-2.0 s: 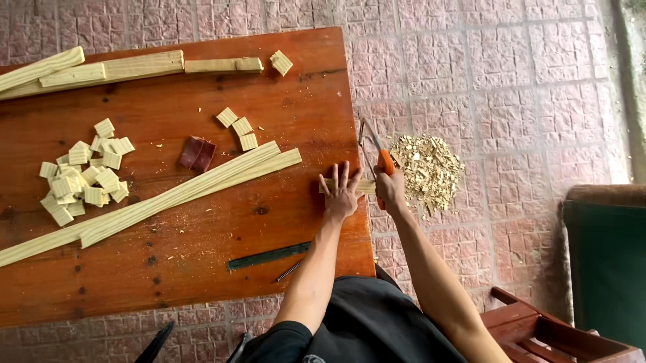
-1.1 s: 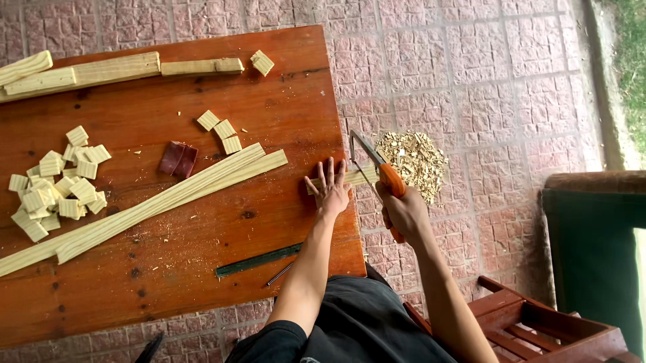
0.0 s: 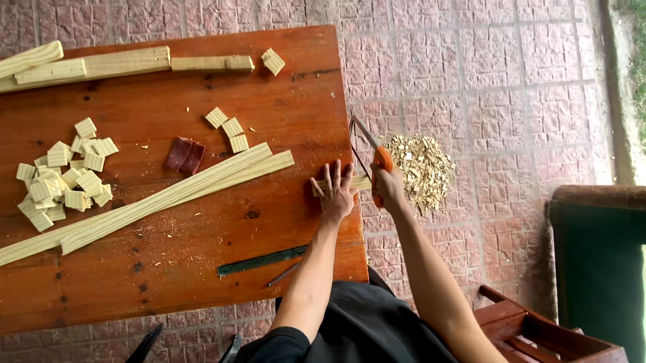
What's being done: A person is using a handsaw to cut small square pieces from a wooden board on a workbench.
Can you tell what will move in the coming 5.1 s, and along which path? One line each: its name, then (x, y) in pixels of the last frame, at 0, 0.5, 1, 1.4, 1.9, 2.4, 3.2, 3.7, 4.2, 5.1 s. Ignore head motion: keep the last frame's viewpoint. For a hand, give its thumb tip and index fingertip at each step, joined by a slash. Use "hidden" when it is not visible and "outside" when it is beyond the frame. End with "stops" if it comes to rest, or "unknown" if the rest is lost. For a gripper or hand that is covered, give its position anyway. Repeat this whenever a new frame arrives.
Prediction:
hacksaw with orange handle: (376, 157) (394, 186) (371, 151) (377, 153) (400, 183) (409, 200) (409, 210) (397, 202) (396, 191) (381, 169)
right hand: (374, 163)/(373, 171) (392, 196)/(390, 208) (368, 161)/(369, 168) (374, 172)/(374, 181) (400, 198)/(399, 212) (407, 217)/(411, 233) (405, 229)/(411, 251) (393, 221)/(397, 239) (393, 200)/(394, 216) (379, 181)/(378, 188)

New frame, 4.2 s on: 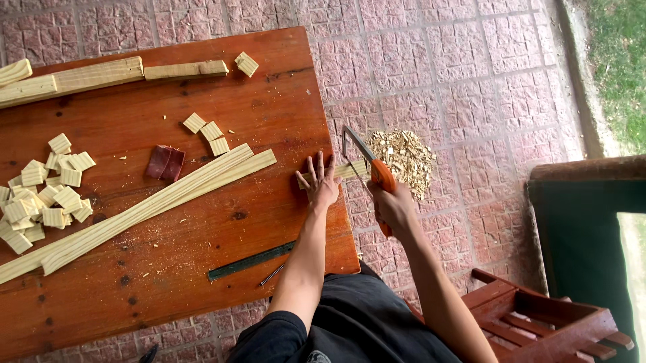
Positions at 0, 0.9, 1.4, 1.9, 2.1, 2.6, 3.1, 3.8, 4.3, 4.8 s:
hacksaw with orange handle: (374, 173) (360, 158) (357, 152) (351, 146) (357, 154) (361, 148) (368, 159) (363, 151) (356, 148) (365, 156)
right hand: (373, 183)/(374, 198) (359, 169)/(359, 175) (356, 162)/(358, 169) (350, 151)/(352, 157) (356, 164)/(356, 170) (360, 155)/(361, 163) (366, 168)/(367, 179) (359, 165)/(358, 172) (356, 165)/(356, 172) (362, 164)/(363, 172)

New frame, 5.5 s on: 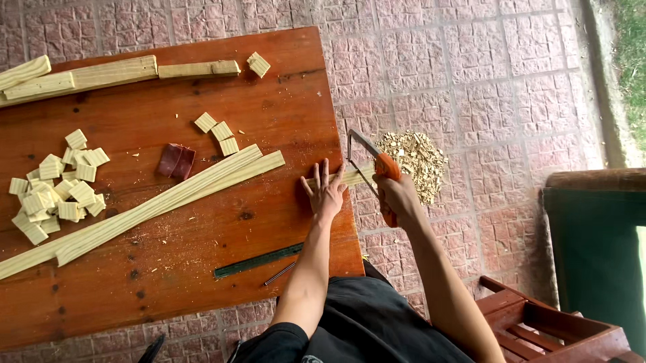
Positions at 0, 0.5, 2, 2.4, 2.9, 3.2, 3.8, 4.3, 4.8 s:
hacksaw with orange handle: (378, 169) (366, 158) (357, 148) (365, 159) (364, 157) (381, 172) (372, 171) (365, 160) (358, 150)
right hand: (376, 178)/(381, 195) (362, 161)/(362, 167) (353, 148)/(355, 153) (361, 166)/(363, 172) (360, 159)/(361, 165) (376, 179)/(381, 194) (369, 185)/(371, 193) (361, 169)/(362, 174) (351, 132)/(347, 149)

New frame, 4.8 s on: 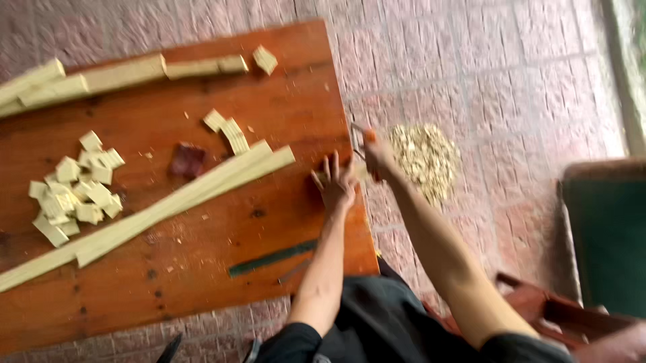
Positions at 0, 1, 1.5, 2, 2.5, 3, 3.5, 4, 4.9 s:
hacksaw with orange handle: (366, 145) (379, 160) (371, 150) (363, 146) (362, 144) (376, 151) (386, 160) (377, 156) (373, 144)
right hand: (359, 127)/(355, 144) (377, 171)/(381, 178) (365, 158)/(367, 163) (354, 144)/(357, 142) (358, 140)/(360, 143) (370, 154)/(373, 159) (382, 171)/(386, 182) (375, 167)/(374, 172) (368, 143)/(372, 151)

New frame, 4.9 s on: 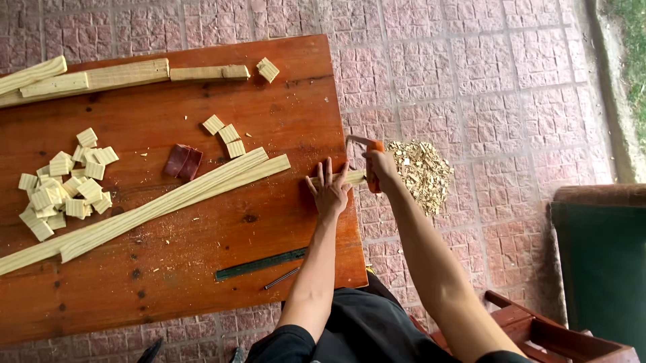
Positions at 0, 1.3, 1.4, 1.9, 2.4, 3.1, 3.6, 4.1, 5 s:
hacksaw with orange handle: (370, 154) (366, 151) (364, 155) (365, 154) (369, 152) (364, 151) (366, 153) (370, 158) (384, 184)
right hand: (365, 154)/(369, 161) (360, 147)/(362, 154) (358, 162)/(361, 168) (354, 153)/(358, 162) (363, 151)/(362, 162) (343, 149)/(351, 153) (361, 148)/(365, 155) (363, 170)/(364, 177) (381, 198)/(385, 202)

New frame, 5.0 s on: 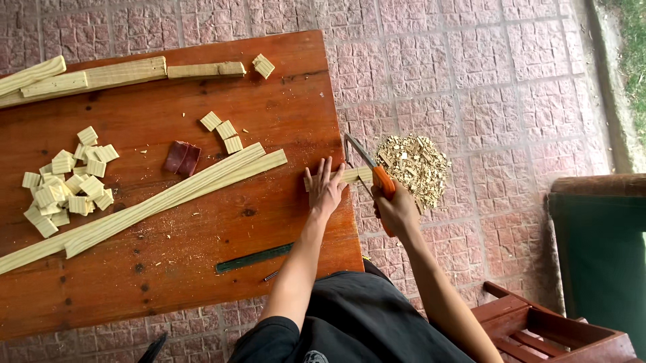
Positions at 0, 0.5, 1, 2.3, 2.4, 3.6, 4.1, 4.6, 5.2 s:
hacksaw with orange handle: (376, 177) (377, 175) (362, 158) (368, 168) (363, 162) (359, 155) (371, 170) (373, 171) (376, 172)
left hand: (345, 181)/(344, 165) (348, 183)/(344, 160) (347, 183)/(344, 160) (346, 187)/(345, 163) (348, 193)/(348, 169) (347, 182)/(344, 160) (346, 185)/(349, 166) (363, 173)/(366, 173) (371, 178)/(369, 181)
right hand: (372, 191)/(377, 196) (380, 176)/(379, 190) (362, 159)/(363, 167) (363, 179)/(365, 187) (361, 160)/(362, 169) (356, 158)/(357, 164) (367, 176)/(370, 186) (372, 176)/(374, 185) (372, 178)/(375, 190)

